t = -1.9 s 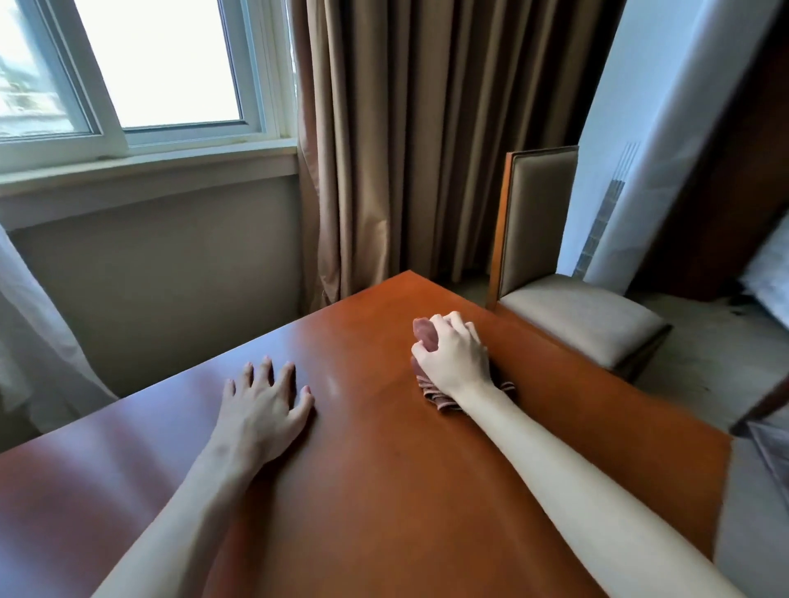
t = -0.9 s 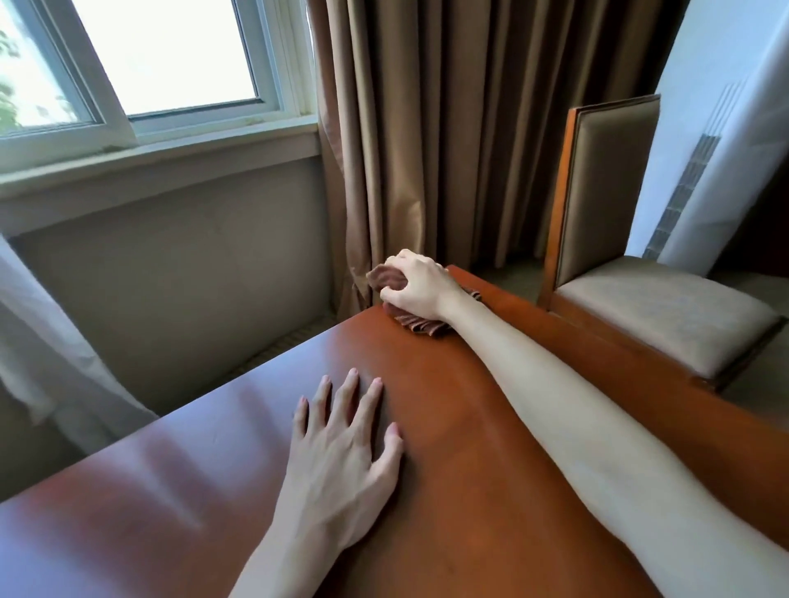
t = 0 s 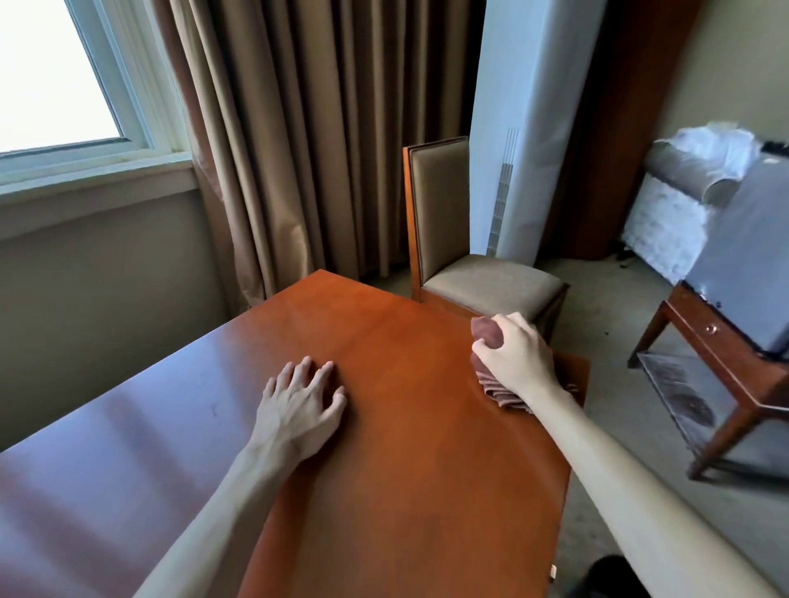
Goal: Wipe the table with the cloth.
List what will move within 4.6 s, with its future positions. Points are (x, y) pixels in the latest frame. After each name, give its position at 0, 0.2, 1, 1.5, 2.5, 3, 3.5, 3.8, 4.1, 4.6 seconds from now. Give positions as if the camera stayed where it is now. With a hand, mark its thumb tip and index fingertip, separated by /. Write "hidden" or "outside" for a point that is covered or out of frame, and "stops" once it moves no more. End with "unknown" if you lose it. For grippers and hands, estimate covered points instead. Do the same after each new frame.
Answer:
brown cloth: (505, 376) (490, 397) (331, 301) (353, 311) (300, 290) (317, 440) (272, 485) (240, 419) (246, 338) (226, 455)
left hand: (342, 388)/(330, 363) (342, 383)/(332, 363) (271, 345)/(263, 324) (272, 346)/(264, 324) (270, 345)/(256, 325) (217, 388)/(216, 371) (172, 469)/(169, 432) (128, 458)/(117, 427) (121, 460)/(113, 423) (133, 460)/(122, 444)
right hand: (479, 342)/(488, 335) (459, 361)/(464, 349) (301, 279)/(311, 274) (324, 292)/(332, 285) (269, 277)/(277, 275) (266, 451)/(252, 432) (207, 484)/(202, 463) (182, 421)/(183, 406) (209, 326)/(218, 320) (165, 451)/(158, 429)

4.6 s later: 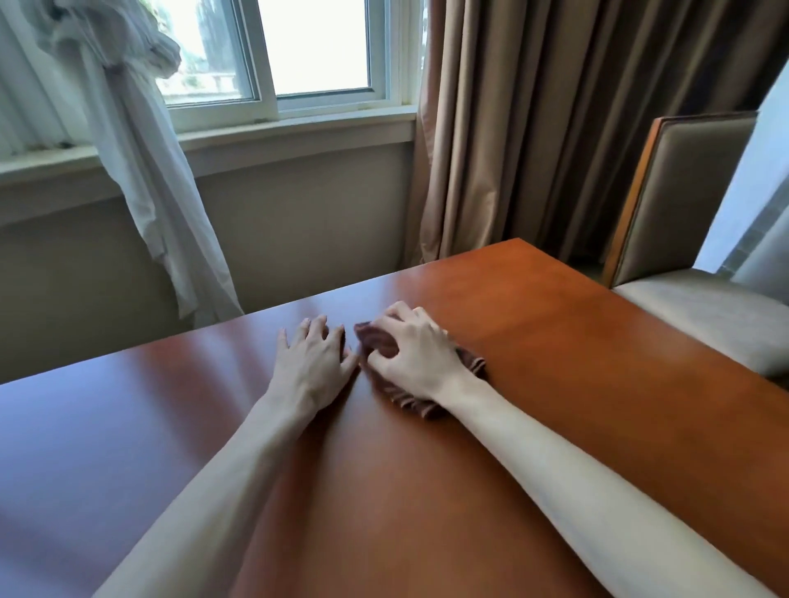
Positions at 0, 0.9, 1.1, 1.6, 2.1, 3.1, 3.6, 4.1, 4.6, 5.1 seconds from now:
brown cloth: (414, 376) (787, 457) outside (652, 342) (579, 297) (662, 414) (568, 296) (510, 326) (506, 328) (496, 271)
left hand: (347, 349)/(339, 334) (565, 426)/(540, 378) (581, 407)/(557, 363) (523, 335)/(507, 310) (520, 332)/(508, 303) (551, 361)/(542, 334) (482, 318)/(473, 293) (472, 306)/(468, 295) (427, 308)/(412, 290) (422, 308)/(411, 285)
right hand: (374, 352)/(371, 332) (736, 401)/(753, 393) (744, 413)/(741, 394) (621, 295)/(640, 291) (551, 265)/(564, 259) (628, 362)/(638, 352) (541, 263)/(553, 258) (475, 298)/(475, 285) (472, 300)/(473, 286) (468, 248)/(476, 245)

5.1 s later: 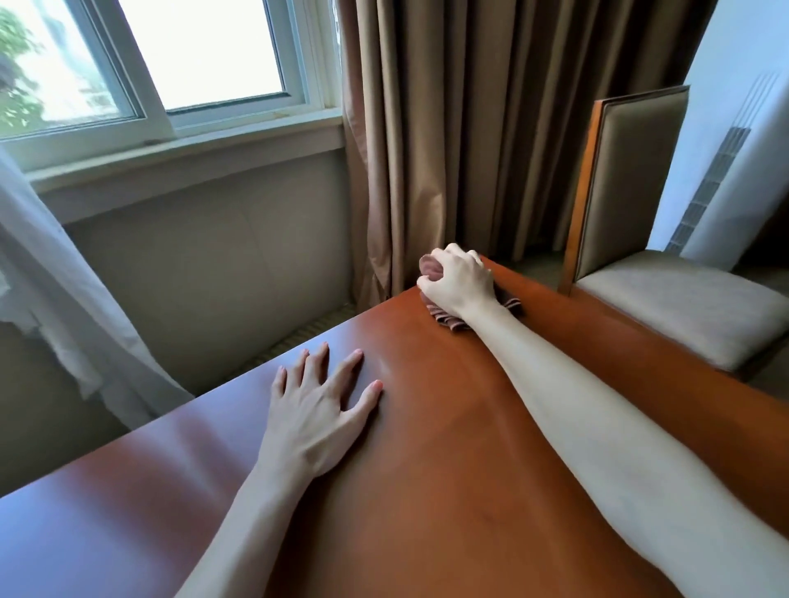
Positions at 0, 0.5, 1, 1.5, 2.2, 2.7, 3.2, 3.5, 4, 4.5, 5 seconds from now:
brown cloth: (461, 303) (460, 365) (430, 312) outside (268, 458) (353, 365) outside (415, 542) (428, 345) outside outside
left hand: (376, 384)/(358, 347) (379, 394)/(357, 351) (367, 385)/(348, 343) outside/(103, 563) outside/(86, 535) outside/(82, 536) outside/(89, 540) (214, 528)/(214, 458) (231, 516)/(244, 444) outside outside
right hand: (424, 280)/(433, 273) (415, 333)/(424, 316) (391, 290)/(402, 284) outside (195, 439)/(215, 419) (309, 346)/(321, 333) (281, 588)/(292, 529) (339, 511)/(337, 473) (384, 322)/(394, 311) outside (377, 570)/(399, 529)

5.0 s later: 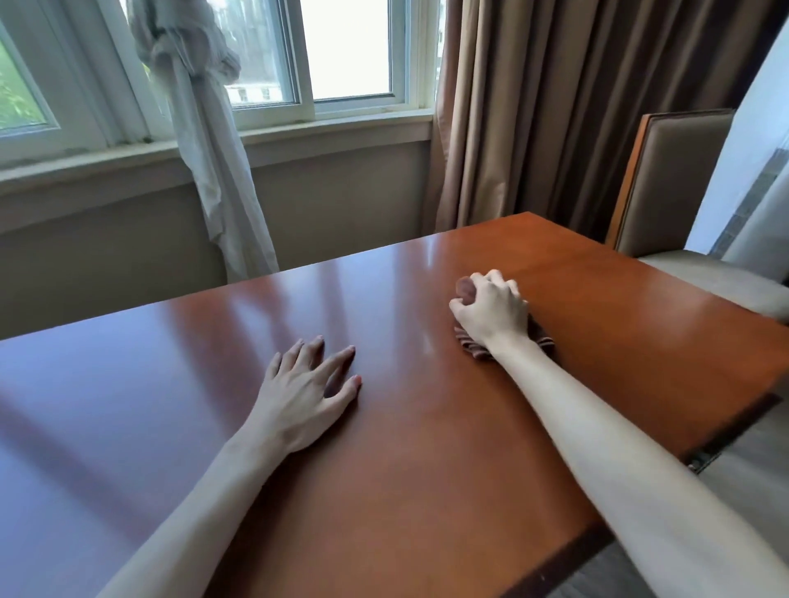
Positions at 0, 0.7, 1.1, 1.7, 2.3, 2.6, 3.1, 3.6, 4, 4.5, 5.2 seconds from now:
brown cloth: (493, 330) (511, 425) (546, 427) (322, 376) (318, 449) outside (389, 576) outside outside (186, 446) outside
left hand: (357, 381)/(354, 347) (347, 382)/(327, 350) (366, 454)/(349, 396) (251, 409)/(236, 378) (209, 413)/(217, 390) (240, 516)/(249, 489) outside/(240, 537) outside outside (9, 530)/(12, 482) outside
right hand: (458, 302)/(468, 295) (454, 398)/(450, 373) (488, 393)/(487, 368) (269, 365)/(278, 347) (246, 437)/(257, 411) outside (301, 555)/(309, 511) outside/(155, 594) outside (116, 443)/(137, 419) outside

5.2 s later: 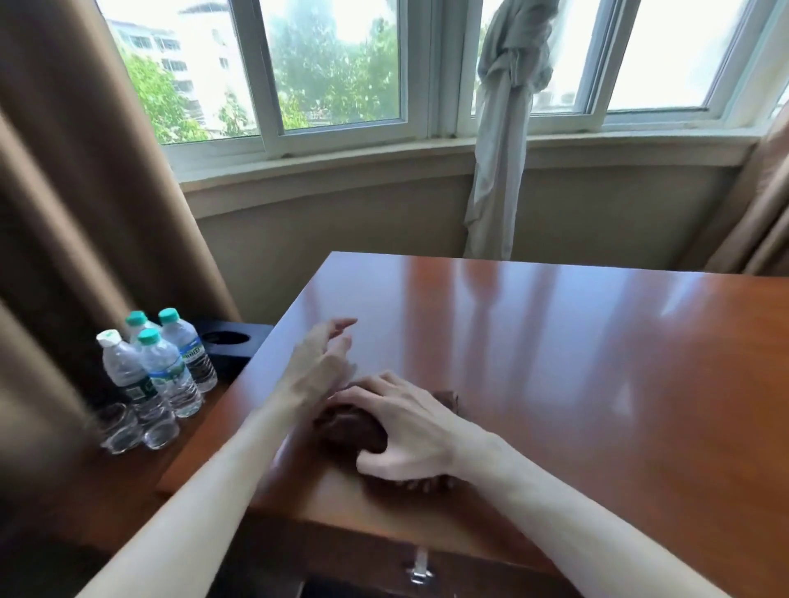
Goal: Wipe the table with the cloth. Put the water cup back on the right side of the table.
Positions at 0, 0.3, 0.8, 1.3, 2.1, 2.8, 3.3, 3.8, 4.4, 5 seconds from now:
brown cloth: (385, 434) (388, 438) (292, 441) (216, 444) (156, 501) (172, 497) stops
clear drinking glass: (116, 428) (116, 428) (116, 428) (116, 428) (116, 428) (116, 428) (117, 425) (81, 409) (235, 298) (364, 300)
clear drinking glass: (157, 423) (157, 423) (157, 423) (157, 423) (157, 423) (157, 423) (148, 425) (145, 415) (292, 295) (405, 303)
left hand: (346, 337)/(359, 323) (383, 468)/(387, 417) (265, 490)/(274, 418) (162, 494)/(163, 442) (113, 507)/(124, 463) (89, 457)/(81, 422) (129, 441)/(108, 403) (87, 427)/(83, 386) (242, 311)/(239, 258) (370, 310)/(367, 266)
right hand: (363, 456)/(333, 401) (386, 495)/(380, 407) (269, 481)/(281, 424) (197, 484)/(186, 424) (148, 495)/(148, 465) (143, 441)/(148, 413) (137, 439)/(141, 400) (133, 415)/(138, 383) (276, 302)/(283, 258) (388, 306)/(412, 268)

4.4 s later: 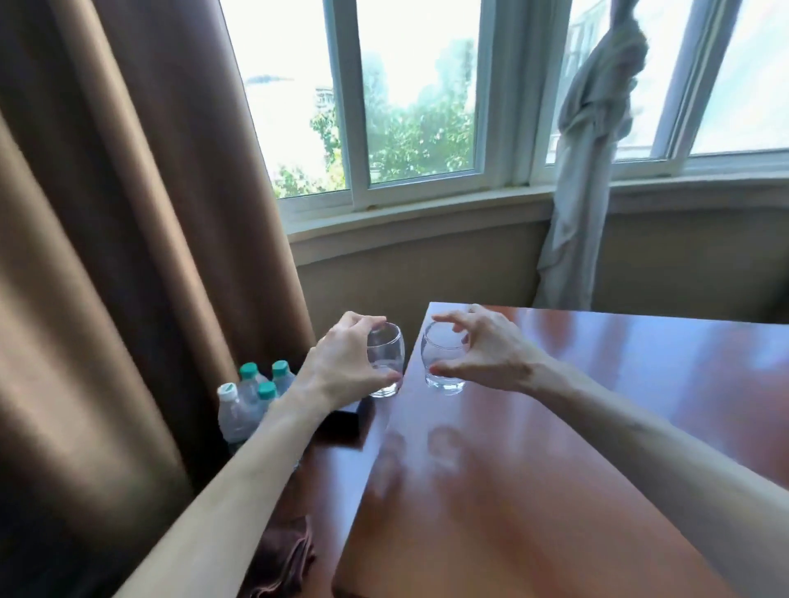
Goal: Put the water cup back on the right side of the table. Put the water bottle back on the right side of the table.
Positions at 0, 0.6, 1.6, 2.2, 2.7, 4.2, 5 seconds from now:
clear drinking glass: (383, 359) (503, 361) (499, 338) (499, 305) stops
clear drinking glass: (444, 358) (553, 364) (549, 340) (540, 306) stops
white-capped water bottle with green label: (235, 419) (235, 419) (235, 419) (235, 419) (235, 419) (237, 429) (363, 310)
green-capped water bottle with blue label: (268, 404) (268, 404) (268, 404) (268, 404) (268, 404) (273, 430) (435, 280)
left hand: (398, 375)/(387, 317) (517, 372)/(507, 323) (516, 351)/(484, 311) (515, 313)/(487, 283) (489, 331)/(469, 294) (259, 438)/(231, 427) (385, 330)/(354, 305)
right hand: (434, 366)/(432, 318) (537, 369)/(554, 326) (533, 355)/(564, 321) (525, 321)/(553, 297) (534, 341)/(550, 315) (257, 441)/(279, 427) (423, 292)/(444, 290)

